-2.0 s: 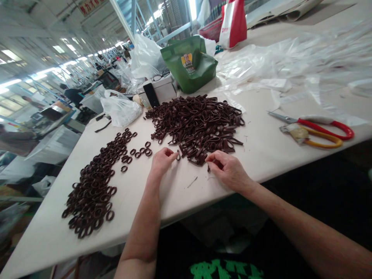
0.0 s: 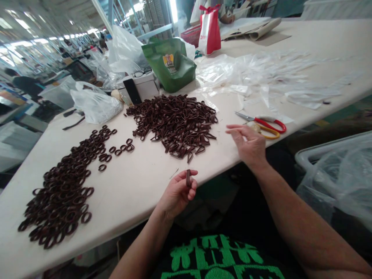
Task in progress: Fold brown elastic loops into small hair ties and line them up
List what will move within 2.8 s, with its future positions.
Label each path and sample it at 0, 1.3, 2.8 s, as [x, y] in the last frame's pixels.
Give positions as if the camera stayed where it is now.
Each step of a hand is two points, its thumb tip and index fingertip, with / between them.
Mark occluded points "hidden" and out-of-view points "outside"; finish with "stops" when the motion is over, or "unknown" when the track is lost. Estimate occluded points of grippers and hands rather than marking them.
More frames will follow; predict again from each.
scissors with red and yellow handles: [263, 126] [253, 180] [227, 214]
brown elastic loop: [188, 179] [188, 203] [194, 208]
left hand: [195, 179]/[195, 174] [190, 202]/[195, 197] [201, 215]/[205, 212]
right hand: [231, 130]/[225, 132] [246, 190]/[248, 176] [228, 216]/[230, 206]

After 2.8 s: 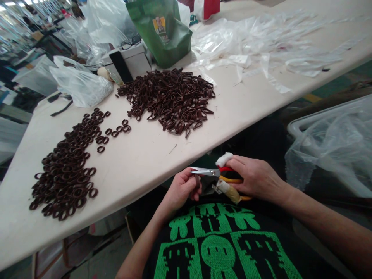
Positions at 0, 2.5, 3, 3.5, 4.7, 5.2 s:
scissors with red and yellow handles: [224, 178] [251, 100] stops
brown elastic loop: [194, 175] [195, 181] [196, 183] [195, 182] [191, 179] [195, 182]
left hand: [200, 179]/[204, 178] [191, 182]/[192, 179] [192, 183]/[194, 180] [190, 182]/[191, 177] [189, 181]/[187, 182] [195, 187]/[192, 187]

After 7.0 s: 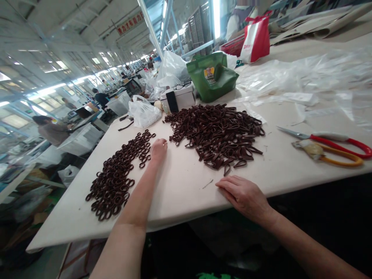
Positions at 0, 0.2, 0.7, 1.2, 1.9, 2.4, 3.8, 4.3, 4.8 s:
brown elastic loop: hidden [176, 141] [195, 161] [226, 187] [224, 196] [229, 194] [180, 163] stops
brown elastic loop: hidden hidden hidden hidden hidden hidden [225, 185] [225, 191] [225, 195]
left hand: [166, 144]/[167, 143] [177, 144]/[177, 144] [198, 164]/[191, 167] [225, 193]/[219, 196] [219, 192]/[217, 193] [220, 195]/[222, 198] [223, 193]/[223, 194] [230, 200]/[222, 205] [227, 200]/[225, 202]
right hand: [222, 187]/[217, 185] [222, 188]/[217, 186] [228, 181]/[224, 172] [231, 185]/[223, 180] [229, 200]/[227, 203] [233, 193]/[227, 192] [229, 186]/[228, 189] [231, 195]/[222, 184] [232, 192]/[223, 187]

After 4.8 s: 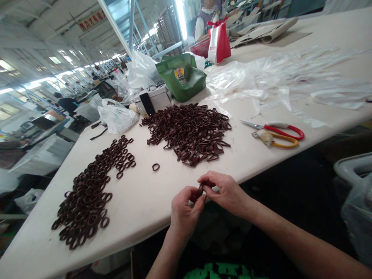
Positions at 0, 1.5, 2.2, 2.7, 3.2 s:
brown elastic loop: [200, 191] [200, 188] [195, 188] [148, 157] hidden
left hand: [203, 195]/[201, 198] [195, 190]/[194, 190] [190, 188]/[187, 183] [178, 167]/[177, 167] [195, 162]/[196, 162]
right hand: [206, 186]/[198, 184] [206, 188]/[203, 188] [202, 190]/[202, 191] [205, 178]/[204, 178] [206, 177]/[204, 178]

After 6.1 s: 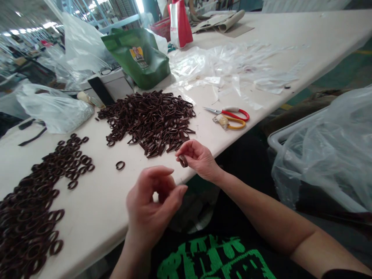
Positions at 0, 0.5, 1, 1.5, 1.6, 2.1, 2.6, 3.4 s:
brown elastic loop: [183, 160] [173, 175] [169, 181] [167, 174] [154, 174] hidden hidden hidden
left hand: [178, 188]/[167, 179] [172, 182]/[171, 183] [167, 183]/[169, 182] [159, 179]/[159, 179] [146, 177]/[146, 177] [120, 170]/[121, 165] [116, 155]/[117, 149] [148, 156]/[145, 161]
right hand: [178, 158]/[182, 152] [178, 171]/[175, 173] [173, 179]/[171, 184] [174, 170]/[171, 169] [176, 165]/[172, 162] [176, 167]/[172, 167] [183, 160]/[180, 160] [174, 170]/[169, 155]

